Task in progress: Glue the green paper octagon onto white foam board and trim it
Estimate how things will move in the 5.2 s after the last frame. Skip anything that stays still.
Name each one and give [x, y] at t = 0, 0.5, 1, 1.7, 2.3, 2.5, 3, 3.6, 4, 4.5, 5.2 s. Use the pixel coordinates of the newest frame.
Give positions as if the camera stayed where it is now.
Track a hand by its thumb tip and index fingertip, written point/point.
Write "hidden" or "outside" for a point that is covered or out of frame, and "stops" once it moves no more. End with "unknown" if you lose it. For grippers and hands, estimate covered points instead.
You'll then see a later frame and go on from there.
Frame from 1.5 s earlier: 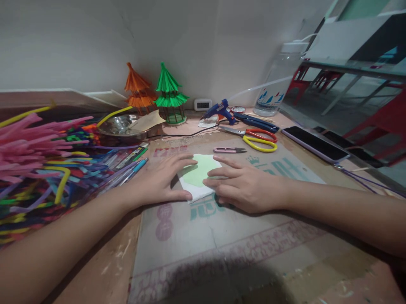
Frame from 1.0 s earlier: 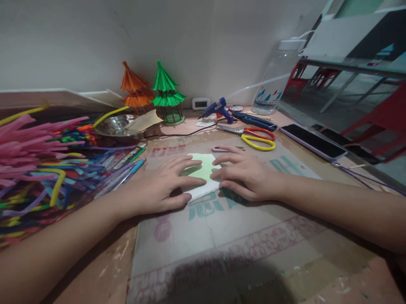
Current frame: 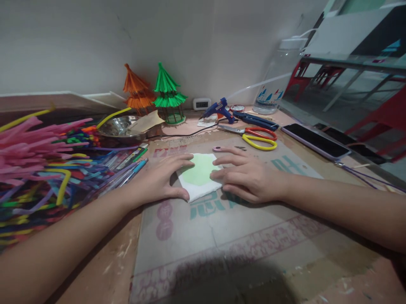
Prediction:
blue hot glue gun: [219, 108] [219, 108] [219, 108] [219, 108] [219, 108] [219, 108] [219, 108] [219, 108] [220, 109] [225, 87] [237, 164]
left hand: [191, 200]/[194, 166] [190, 207]/[195, 165] [199, 194]/[197, 173] [203, 185]/[196, 180] [205, 188]/[195, 179] [202, 183]/[196, 183] [199, 180]/[195, 181] [196, 182]/[203, 181] [195, 186]/[205, 187] [196, 185]/[203, 182] [193, 179]/[201, 179]
right hand: [224, 189]/[217, 184] [223, 168]/[219, 166] [221, 167]/[214, 161] [217, 170]/[210, 163] [219, 180]/[210, 186] [219, 180]/[209, 187] [217, 177]/[207, 181] [230, 142]/[224, 142] [221, 119]/[224, 113] [223, 104]/[224, 100] [234, 179]/[236, 178]

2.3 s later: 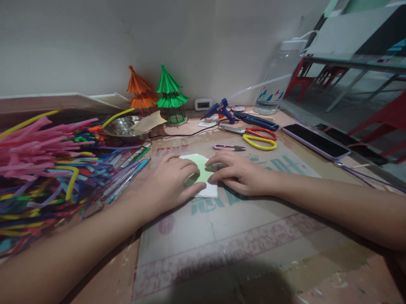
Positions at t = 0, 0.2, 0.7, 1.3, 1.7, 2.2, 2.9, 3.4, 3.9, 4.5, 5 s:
blue hot glue gun: [221, 109] [221, 109] [221, 109] [221, 109] [221, 110] [226, 89] [236, 162] [225, 170] [220, 174] [221, 174] [223, 172]
left hand: [205, 186]/[196, 177] [203, 181]/[196, 182] [199, 179]/[196, 179] [197, 180]/[203, 180] [196, 184]/[206, 185] [196, 183]/[203, 180] [194, 177]/[202, 178] [193, 173]/[200, 175] stops
right hand: [219, 178]/[210, 184] [219, 178]/[209, 185] [217, 176]/[207, 180] [230, 141]/[224, 142] [222, 119]/[225, 113] [223, 105]/[225, 100] [233, 177]/[235, 176] [220, 187]/[226, 182] [214, 190]/[221, 183] [215, 191]/[221, 182] [218, 187]/[227, 181]

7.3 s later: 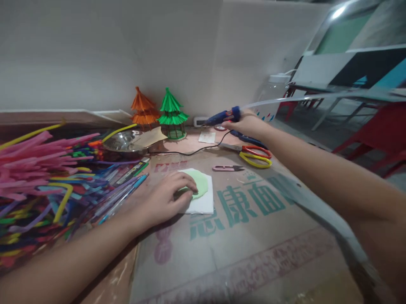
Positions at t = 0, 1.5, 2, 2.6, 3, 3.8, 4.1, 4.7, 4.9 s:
blue hot glue gun: [224, 117] [220, 131] stops
left hand: [191, 192]/[197, 194] [196, 214]/[205, 194] [199, 212]/[201, 191] [198, 210]/[201, 200] [198, 209]/[201, 202] [199, 209]/[199, 200] [199, 208]/[201, 200] [189, 192]/[187, 193] [187, 191]/[191, 192]
right hand: [221, 127]/[226, 127] [215, 188]/[200, 181] [222, 182]/[208, 177] [220, 188]/[211, 196] [216, 195]/[204, 200] [218, 191]/[209, 200] [219, 192]/[208, 198] [220, 169]/[220, 168] [219, 172]/[216, 171]

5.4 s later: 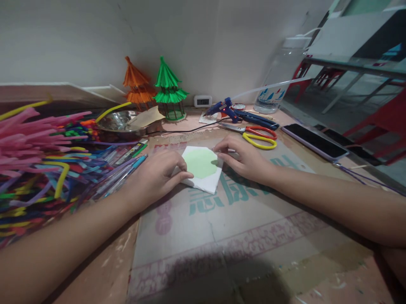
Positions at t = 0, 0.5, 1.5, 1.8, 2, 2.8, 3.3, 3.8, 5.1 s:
left hand: [190, 174]/[183, 173] [205, 176]/[210, 171] [192, 172]/[193, 161] [200, 187]/[195, 160] [200, 187]/[195, 161] [201, 187]/[197, 164] [202, 187]/[197, 165] [200, 186]/[197, 165] [197, 184]/[196, 166]
right hand: [219, 154]/[214, 154] [216, 168]/[214, 163] [233, 182]/[239, 194] [226, 173]/[212, 176] [222, 179]/[206, 181] [217, 179]/[204, 181] [221, 175]/[209, 179] [222, 158]/[218, 159] [219, 174]/[212, 178]

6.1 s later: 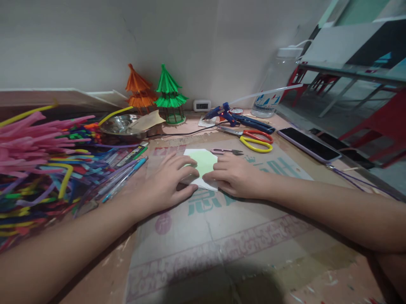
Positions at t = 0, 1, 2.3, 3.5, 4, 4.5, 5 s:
white foam board piece: [202, 169] [201, 169] [199, 164] [194, 172] stops
green paper octagon: [202, 163] [201, 163] [199, 159] [195, 167] stops
left hand: [197, 186]/[198, 180] [197, 185]/[193, 167] [199, 183]/[193, 166] [190, 174]/[189, 175] [189, 175]/[185, 179] [187, 178]/[186, 183] [192, 175]/[188, 177]
right hand: [212, 180]/[205, 182] [215, 171]/[203, 170] [220, 162]/[206, 154] [216, 175]/[209, 180] [214, 168]/[208, 168] [215, 168]/[205, 162] [215, 168]/[203, 158]

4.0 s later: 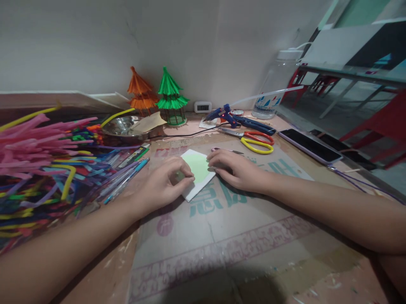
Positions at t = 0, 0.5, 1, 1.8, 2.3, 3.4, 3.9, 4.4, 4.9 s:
white foam board piece: [197, 173] [197, 173] [197, 174] [195, 172] [192, 182] [199, 172] [198, 172] [196, 171] [200, 170]
green paper octagon: [197, 169] [197, 169] [197, 170] [195, 173] [194, 183] [200, 173] [199, 173] [198, 174] [202, 173]
left hand: [191, 176]/[187, 180] [189, 179]/[188, 184] [193, 177]/[189, 178] [201, 190]/[196, 165] [188, 202]/[204, 177] [198, 191]/[191, 179] [198, 192]/[191, 180] [200, 192]/[192, 180] [207, 189]/[190, 179]
right hand: [216, 169]/[209, 170] [217, 169]/[206, 163] [216, 170]/[204, 160] [215, 170]/[203, 155] [212, 177]/[204, 164] [213, 169]/[205, 159] [206, 185]/[203, 170] [204, 185]/[201, 174] [209, 165]/[204, 166]

